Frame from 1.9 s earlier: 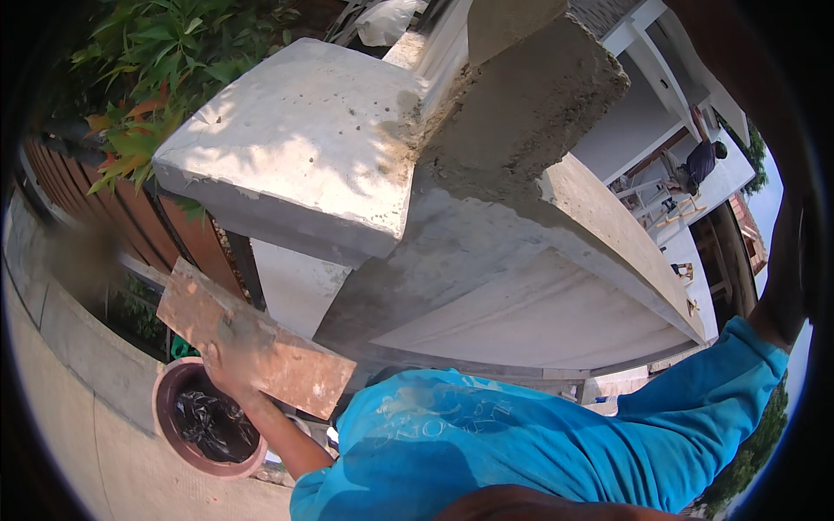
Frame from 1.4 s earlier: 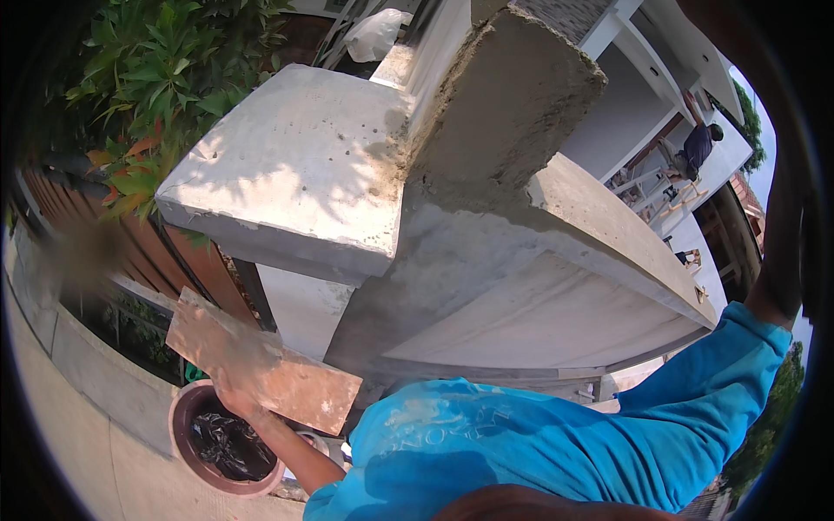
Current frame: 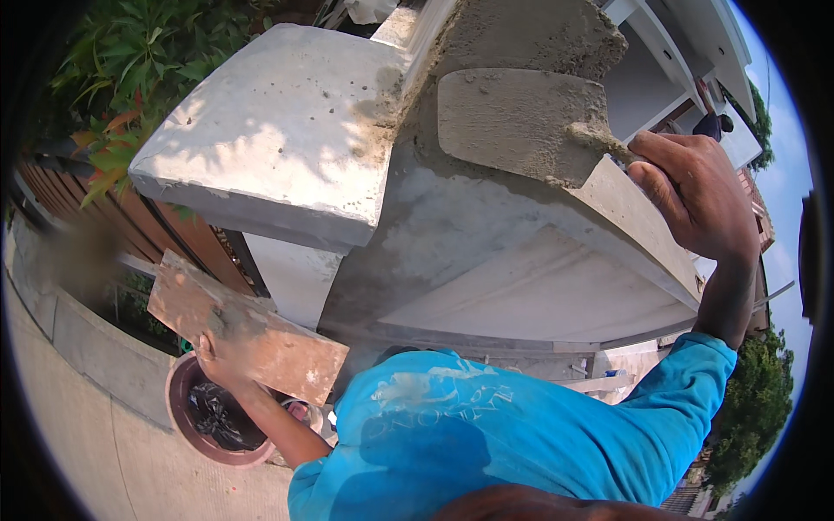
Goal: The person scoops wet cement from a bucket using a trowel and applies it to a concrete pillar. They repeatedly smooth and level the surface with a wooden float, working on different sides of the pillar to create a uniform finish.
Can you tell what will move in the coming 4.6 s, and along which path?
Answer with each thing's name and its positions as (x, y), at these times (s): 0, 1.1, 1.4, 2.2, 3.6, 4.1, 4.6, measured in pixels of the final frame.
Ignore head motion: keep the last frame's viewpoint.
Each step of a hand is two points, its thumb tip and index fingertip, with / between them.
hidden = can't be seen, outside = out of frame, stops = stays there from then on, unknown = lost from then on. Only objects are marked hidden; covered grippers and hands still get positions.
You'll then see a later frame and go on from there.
cement-coated steel trowel: (534, 128) (558, 68) (494, 131) (676, 41) hidden (497, 125) (507, 80)
left hand: (201, 341)/(204, 326) (202, 342)/(205, 329) (201, 341)/(204, 326) (197, 339)/(198, 329) (206, 343)/(202, 327) (186, 330)/(189, 314) (193, 328)/(197, 314)
right hand: (630, 169)/(650, 175) (639, 147)/(640, 149) (572, 196)/(588, 192) (714, 134)/(716, 117) unknown

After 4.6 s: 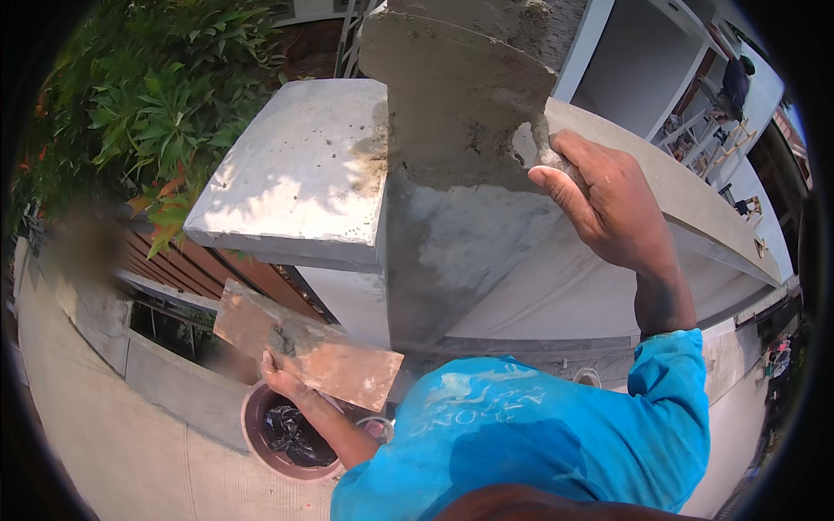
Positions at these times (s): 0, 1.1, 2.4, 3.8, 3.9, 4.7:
cement-coated steel trowel: (469, 89) (326, 385) (394, 312) (421, 254) (418, 242) (367, 192)
rectangular wooden float board: (306, 346) (326, 409) (320, 419) (335, 428) (335, 428) (311, 410)
left hand: (262, 354)/(266, 342) (278, 407)/(267, 394) (291, 454)/(273, 442) (320, 461)/(300, 457) (318, 460)/(297, 457) (289, 442)/(277, 434)
right hand: (534, 178)/(553, 167) (372, 363)/(391, 368) (447, 340)/(438, 332) (442, 324)/(433, 307) (440, 319)/(431, 302) (393, 276)/(377, 271)

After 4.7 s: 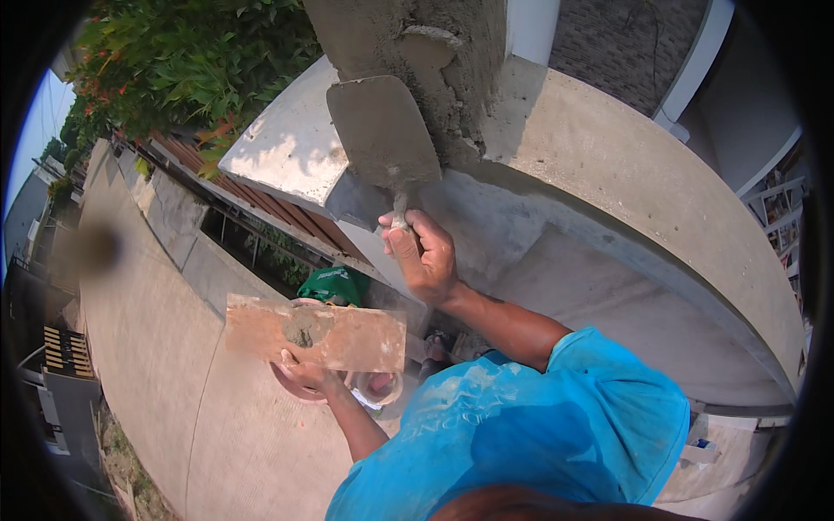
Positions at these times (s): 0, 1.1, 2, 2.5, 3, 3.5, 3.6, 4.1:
cement-coated steel trowel: (387, 141) (360, 308) (418, 85) (397, 81) (384, 90) (374, 214) (379, 270) (353, 296)
rectangular wooden float board: (315, 335) (265, 327) (313, 324) (314, 321) (314, 321) (301, 323) (286, 322) (267, 320)
left hand: (281, 355)/(278, 345) (283, 347)/(255, 340) (287, 349)/(273, 342) (289, 343)/(274, 334) (289, 344)/(275, 335) (280, 348)/(268, 338) (282, 351)/(261, 342) (289, 338)/(257, 333)
right hand: (391, 227)/(384, 220) (423, 307)/(412, 295) (405, 195)/(395, 185) (389, 196)/(387, 183) (379, 197)/(367, 188) (412, 267)/(413, 252) (444, 294)/(436, 277) (417, 295)/(405, 280)

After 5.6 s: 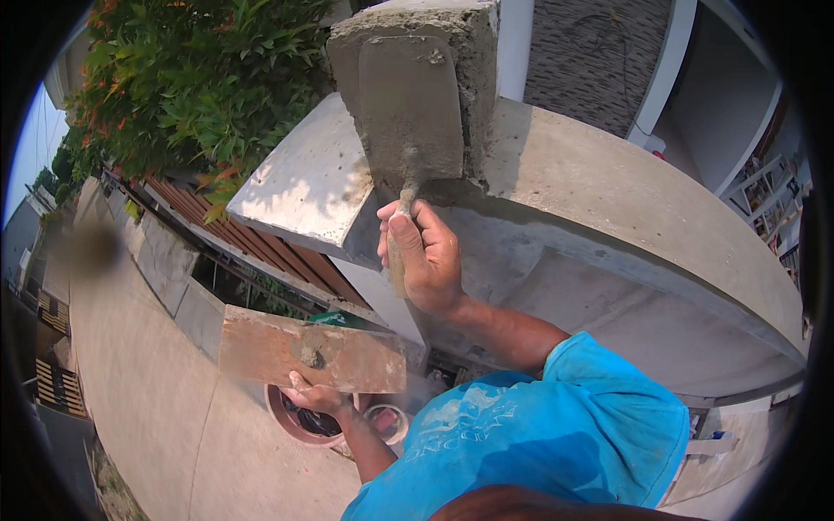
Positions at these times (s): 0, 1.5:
cement-coated steel trowel: (410, 117) outside
rectangular wooden float board: (313, 353) (318, 334)
left hand: (289, 376)/(274, 367) (286, 351)/(279, 343)
right hand: (393, 223)/(378, 224) (625, 79)/(632, 58)

